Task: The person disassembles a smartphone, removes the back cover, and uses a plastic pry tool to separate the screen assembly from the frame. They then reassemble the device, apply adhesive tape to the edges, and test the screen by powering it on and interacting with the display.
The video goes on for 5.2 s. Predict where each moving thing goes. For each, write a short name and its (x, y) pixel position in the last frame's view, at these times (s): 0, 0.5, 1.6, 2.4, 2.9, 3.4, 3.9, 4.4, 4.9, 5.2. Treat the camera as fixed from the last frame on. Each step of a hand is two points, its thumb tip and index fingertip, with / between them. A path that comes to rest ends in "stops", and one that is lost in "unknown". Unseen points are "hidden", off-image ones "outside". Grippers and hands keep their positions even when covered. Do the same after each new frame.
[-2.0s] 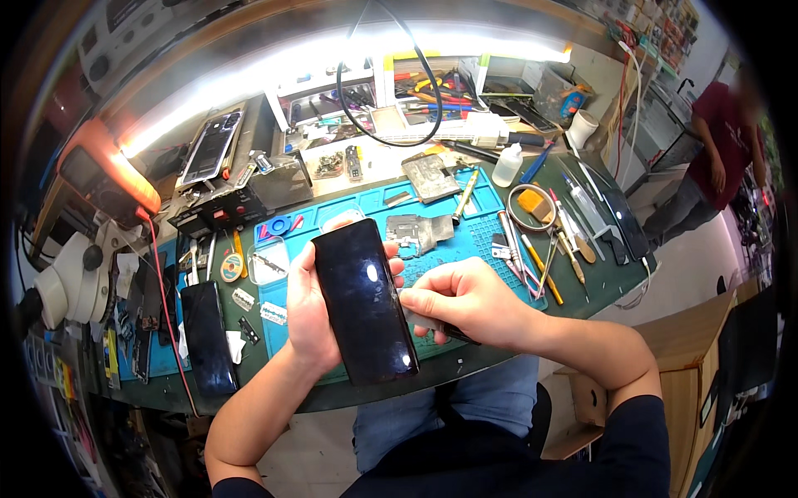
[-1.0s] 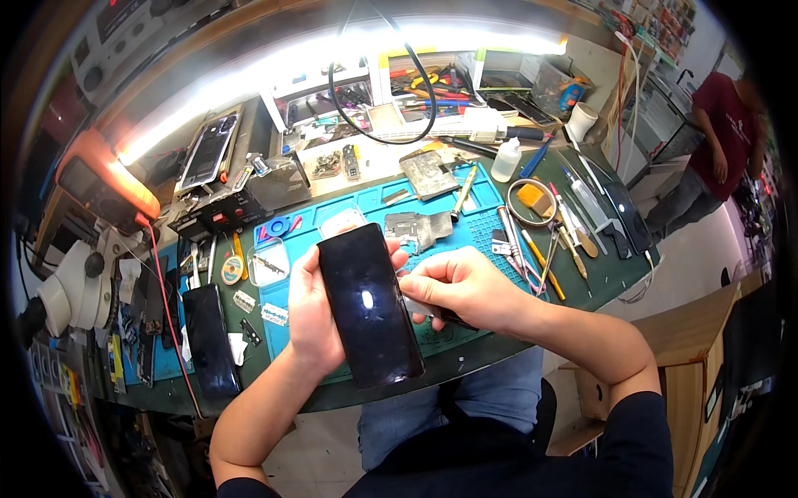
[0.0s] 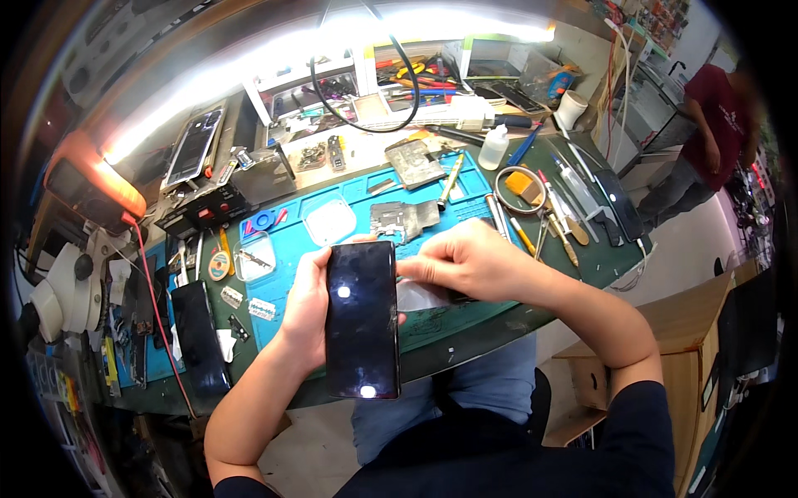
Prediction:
smartphone frame with orange flex cable: (363, 320) (358, 307) (362, 312) (365, 311) (373, 313) (374, 329) (354, 294) (326, 258) (336, 274) (330, 270)
copper-backed screen assembly: (362, 320) (359, 307) (364, 312) (368, 311) (378, 312) (378, 328) (352, 293) (323, 259) (328, 278) (322, 289)
plastic pry card with blue label: (430, 295) (432, 268) (432, 268) (422, 295) (430, 289) (437, 274) (455, 257) (470, 252) stops
left hand: (326, 250)/(377, 244) (321, 243)/(373, 235) (324, 247)/(380, 240) (323, 240)/(375, 223) (325, 238)/(374, 234) (344, 234)/(405, 251) (292, 216)/(347, 221) (254, 230)/(256, 192) (339, 300)/(259, 208) (343, 315)/(283, 229)
right hand: (412, 266)/(434, 280) (490, 161)/(494, 127) (491, 159)/(495, 132) (409, 289)/(419, 302) (410, 270)/(413, 285) (421, 261)/(431, 275) (445, 259)/(442, 224) (354, 340)/(343, 266) (366, 350)/(354, 274) (355, 345)/(360, 257)

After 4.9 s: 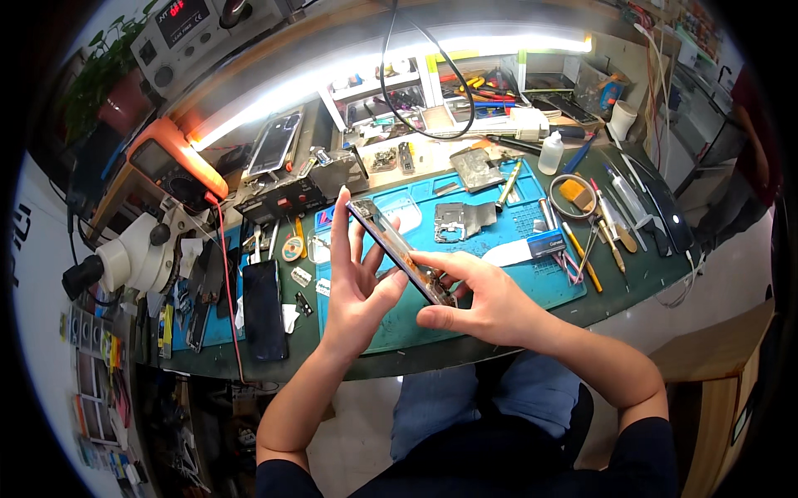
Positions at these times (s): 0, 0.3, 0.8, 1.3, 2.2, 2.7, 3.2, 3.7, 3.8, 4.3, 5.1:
smartphone frame with orange flex cable: (400, 253) (397, 250) (387, 262) (396, 257) (463, 253) (488, 233) (452, 306) (425, 315) stops
copper-backed screen assembly: (393, 256) (388, 267) (380, 281) (374, 294) (334, 306) (300, 315) (300, 327) (319, 336) (319, 335) (351, 272) (311, 308)
left hand: (401, 277)/(337, 193) (402, 292)/(357, 214) (391, 308)/(368, 227) (391, 307)/(357, 247) (319, 276)/(375, 276) (285, 268)/(354, 286) (282, 256)/(346, 295) (318, 249)/(379, 316) (319, 247)/(380, 316) (220, 297)/(224, 275) (247, 324)/(258, 315)
right hand: (418, 321)/(417, 258) (409, 319)/(424, 244) (406, 324)/(423, 248) (426, 319)/(434, 254) (497, 212)/(493, 250) (537, 210)/(510, 238) (502, 331)/(482, 270) (387, 298)/(376, 273) (379, 298)/(371, 285) (413, 278)/(411, 265) (413, 261)/(410, 258)

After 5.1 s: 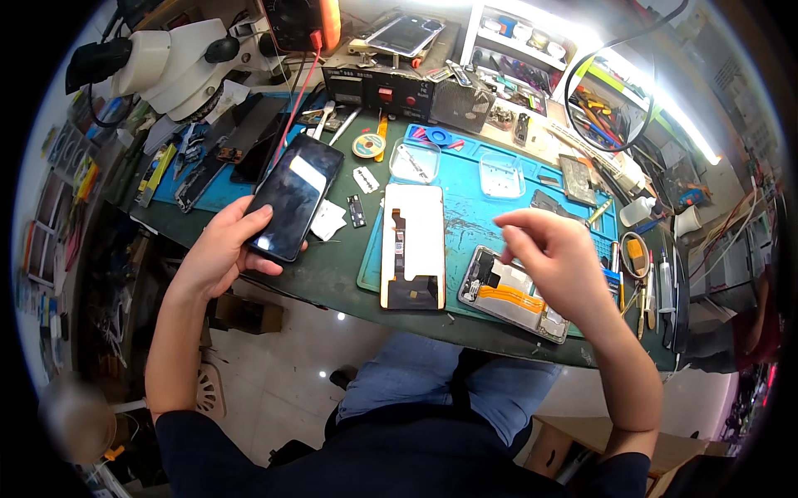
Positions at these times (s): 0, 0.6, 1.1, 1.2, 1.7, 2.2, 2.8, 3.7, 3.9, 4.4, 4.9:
intact black smartphone: (293, 198) (287, 198) (285, 230) (274, 222) (294, 168) (304, 174) (314, 182) (329, 182) (326, 181) (327, 182) (319, 240)
left hand: (269, 206)/(282, 201) (292, 259)/(287, 206) (292, 294)/(284, 236) (272, 279)/(271, 231) (226, 193)/(290, 171) (229, 201)/(297, 173) (246, 205)/(308, 175) (279, 205)/(310, 174) (276, 201)/(312, 173) (272, 202)/(311, 176) (216, 225)/(313, 233)
right hand: (509, 232)/(499, 227) (583, 234)/(572, 225) (575, 218)/(562, 211) (573, 219)/(559, 212) (365, 318)/(353, 261) (346, 282)/(348, 234) (286, 222)/(286, 171) (353, 190)/(355, 168) (366, 194)/(367, 176) (356, 210)/(354, 192) (454, 164)/(445, 136)

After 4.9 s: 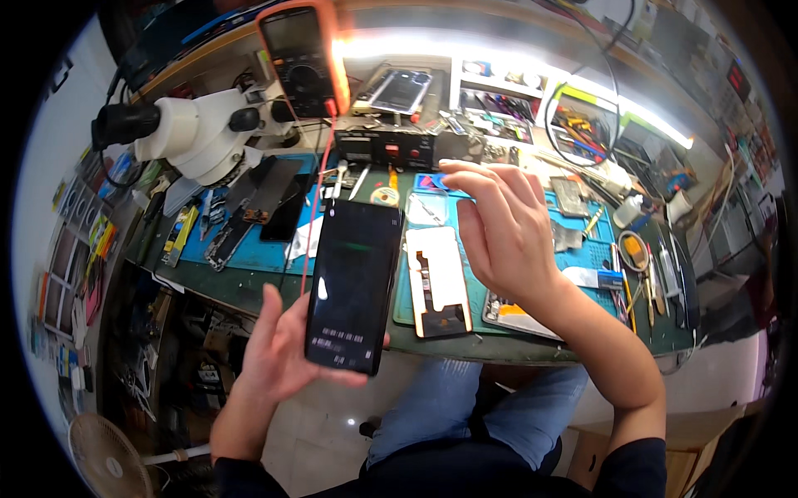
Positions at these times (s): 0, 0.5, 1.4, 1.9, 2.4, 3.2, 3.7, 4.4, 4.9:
smartphone frame with orange flex cable: (520, 315) (520, 315) (520, 315) (520, 315) (520, 315) (520, 315) (541, 305) (574, 252) (554, 278)
intact black smartphone: (354, 286) (368, 296) (401, 318) (400, 317) (399, 317) (329, 224) (304, 233) (328, 231) (331, 229)
right hand: (463, 208)/(453, 187) (485, 236)/(467, 225) (486, 231)/(473, 225) (490, 228)/(474, 223) (485, 229)/(472, 223) (587, 277)/(590, 237) (557, 351)/(566, 284) (623, 267)/(572, 270) (601, 280)/(552, 297)

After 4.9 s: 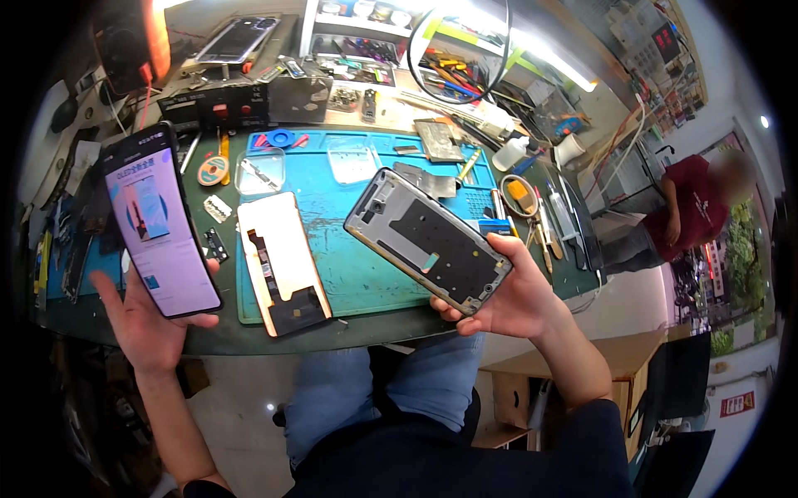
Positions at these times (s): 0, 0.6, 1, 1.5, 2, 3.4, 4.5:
smartphone frame with orange flex cable: (428, 240) (433, 253) (424, 258) (411, 264) (408, 259) (399, 264) (399, 264)
intact black smartphone: (161, 220) (161, 220) (164, 221) (179, 218) (187, 215) (177, 213) (172, 267)
left hand: (97, 272)/(157, 222) (93, 275)/(154, 222) (93, 273)/(159, 218) (105, 260)/(176, 209) (140, 250)/(188, 214) (208, 301)/(183, 212) (92, 254)/(151, 253)
right hand: (490, 232)/(430, 258) (479, 235)/(424, 264) (474, 268)/(452, 247) (463, 278)/(458, 240) (467, 306)/(466, 233) unknown

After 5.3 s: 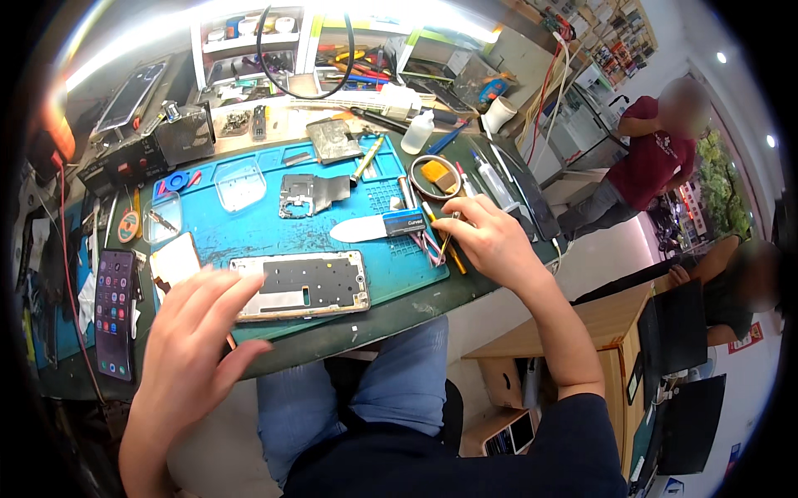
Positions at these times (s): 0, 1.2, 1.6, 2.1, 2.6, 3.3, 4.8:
smartphone frame with orange flex cable: (301, 285) (301, 285) (321, 289) (282, 251) (321, 314) (351, 355) (342, 325)
thin metal tool with yellow band: (445, 243) (430, 326) (453, 322) (479, 318) (547, 355) (513, 369) (541, 360)
left hand: (253, 348)/(252, 281) (296, 327)/(309, 243) (301, 329)/(327, 253) (293, 264)/(316, 209) (318, 283)/(349, 277) (358, 332)/(380, 326) (339, 279)/(378, 300)
right hand: (460, 237)/(448, 229) (405, 319)/(404, 301) (452, 284)/(453, 260) (474, 304)/(447, 310) (517, 364)/(490, 399) (483, 369)/(472, 398) (542, 332)/(538, 373)

